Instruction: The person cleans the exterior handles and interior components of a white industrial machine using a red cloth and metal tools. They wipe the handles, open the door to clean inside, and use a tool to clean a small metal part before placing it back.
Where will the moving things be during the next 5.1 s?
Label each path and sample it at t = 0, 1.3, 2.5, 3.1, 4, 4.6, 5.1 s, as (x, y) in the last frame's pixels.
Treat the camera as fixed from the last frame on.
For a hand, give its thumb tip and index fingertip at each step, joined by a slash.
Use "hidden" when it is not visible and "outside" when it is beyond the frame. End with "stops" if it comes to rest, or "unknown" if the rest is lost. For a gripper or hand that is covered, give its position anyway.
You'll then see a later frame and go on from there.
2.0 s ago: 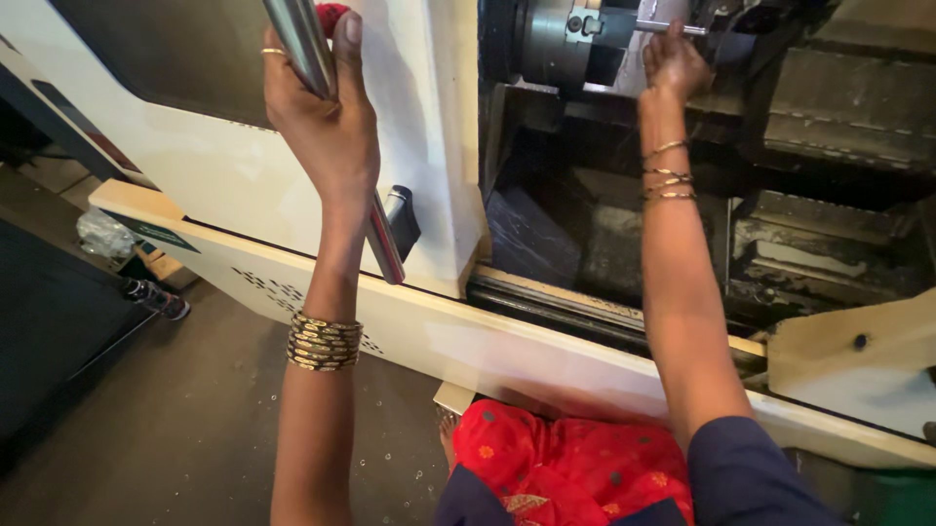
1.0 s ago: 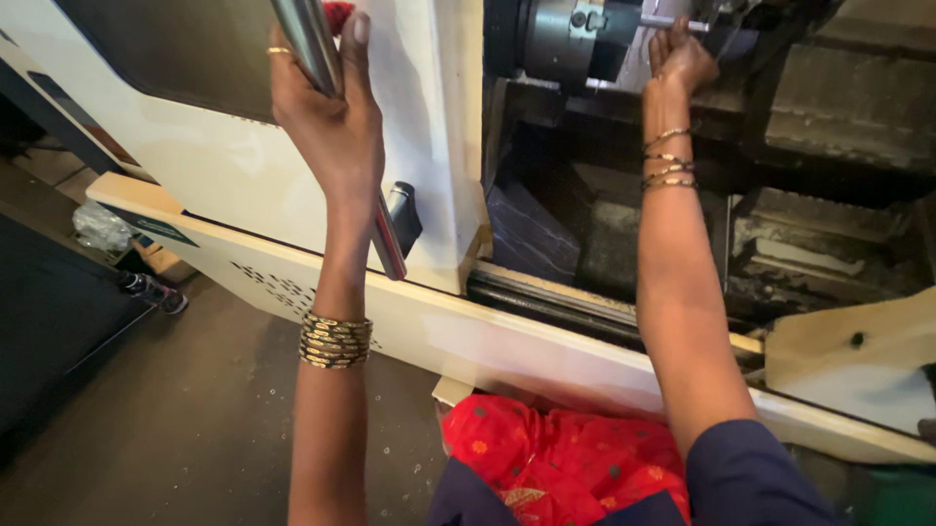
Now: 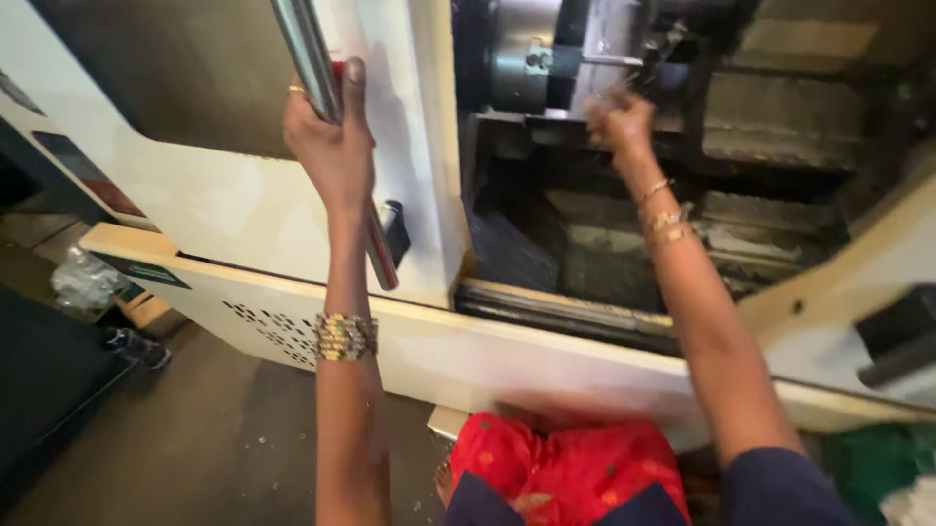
white sliding machine door with window: (256, 164) (576, 273) outside (779, 249) (757, 275) (832, 267) (850, 283)
left hand: (353, 62)/(344, 73) (608, 141)/(595, 159) (817, 258)/(782, 252) (814, 252)/(796, 223) (802, 262)/(785, 216) (846, 245)/(828, 231) (852, 243)/(824, 236)
right hand: (586, 104)/(591, 103) outside outside outside outside outside outside

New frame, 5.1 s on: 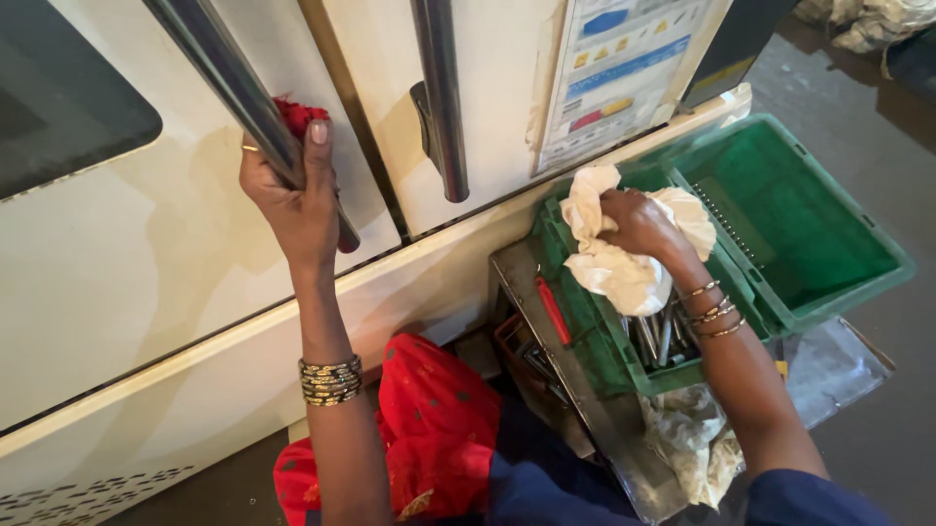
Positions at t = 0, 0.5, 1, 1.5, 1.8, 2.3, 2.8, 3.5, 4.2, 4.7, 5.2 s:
white sliding machine door with window: (146, 205) (156, 197) (211, 203) (143, 210) stops
crumpled white cloth: (629, 248) (604, 234) (625, 236) stops
hollow steel tube: hidden hidden (673, 324) (676, 324) (573, 350) (544, 373) (539, 366) (493, 387) (455, 358) (361, 405) (354, 387)
stained grey rag: (693, 441) (693, 441) (693, 441) (693, 441) (693, 441) (683, 419) (662, 401) (498, 331) (435, 428) (392, 519) (618, 415)
left hand: (318, 123)/(310, 126) (318, 135)/(293, 111) (339, 140)/(312, 119) (431, 310)/(395, 276) (565, 373)/(576, 352) (541, 389)/(552, 370) (535, 400)/(492, 347) (479, 417)/(435, 371) (406, 428)/(378, 392) (311, 383)/(359, 366) (275, 366)/(293, 361)
right hand: (601, 236)/(599, 211) (621, 219)/(638, 185) (665, 327)/(685, 321) (677, 328)/(688, 292) (583, 356)/(593, 316) (719, 420)/(740, 417) (692, 392)/(693, 381) (578, 268)/(552, 245) (467, 369)/(453, 357) (414, 412)/(403, 435) (663, 393)/(665, 356)

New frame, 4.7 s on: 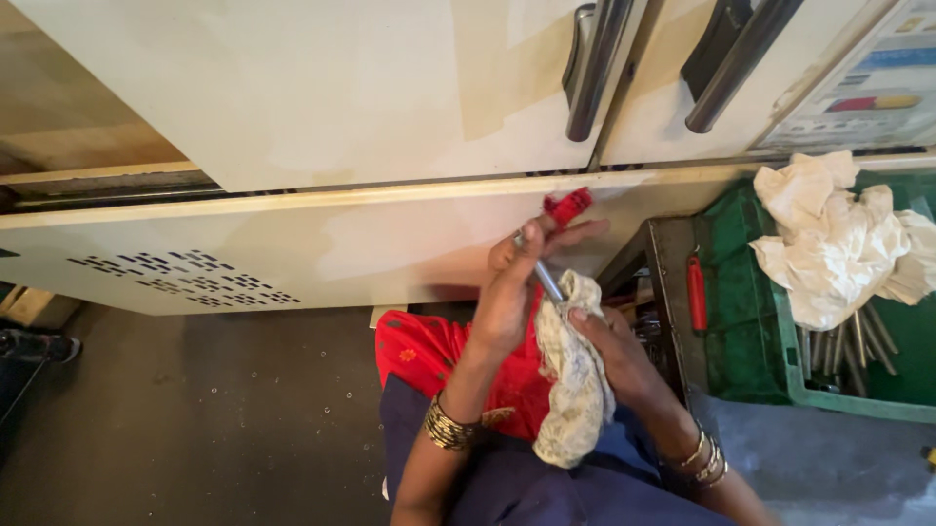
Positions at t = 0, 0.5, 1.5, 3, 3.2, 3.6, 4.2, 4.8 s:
hollow steel tube: (544, 278) (518, 270) (552, 283) (857, 253) (840, 268) outside (838, 341) hidden
stained grey rag: (572, 373) (772, 405) (917, 465) stops
left hand: (532, 231)/(573, 236) (460, 222)/(477, 224) (497, 236)/(508, 254) (510, 243)/(521, 224) (525, 246)/(539, 224) (501, 240)/(513, 220) (503, 236)/(512, 224) (496, 22)/outside
right hand: (577, 309)/(553, 328) (814, 413)/(831, 380) (635, 368)/(637, 319) (932, 235)/(865, 237) (904, 239)/(846, 249) outside (823, 353)/(839, 331) (621, 272)/(617, 250)

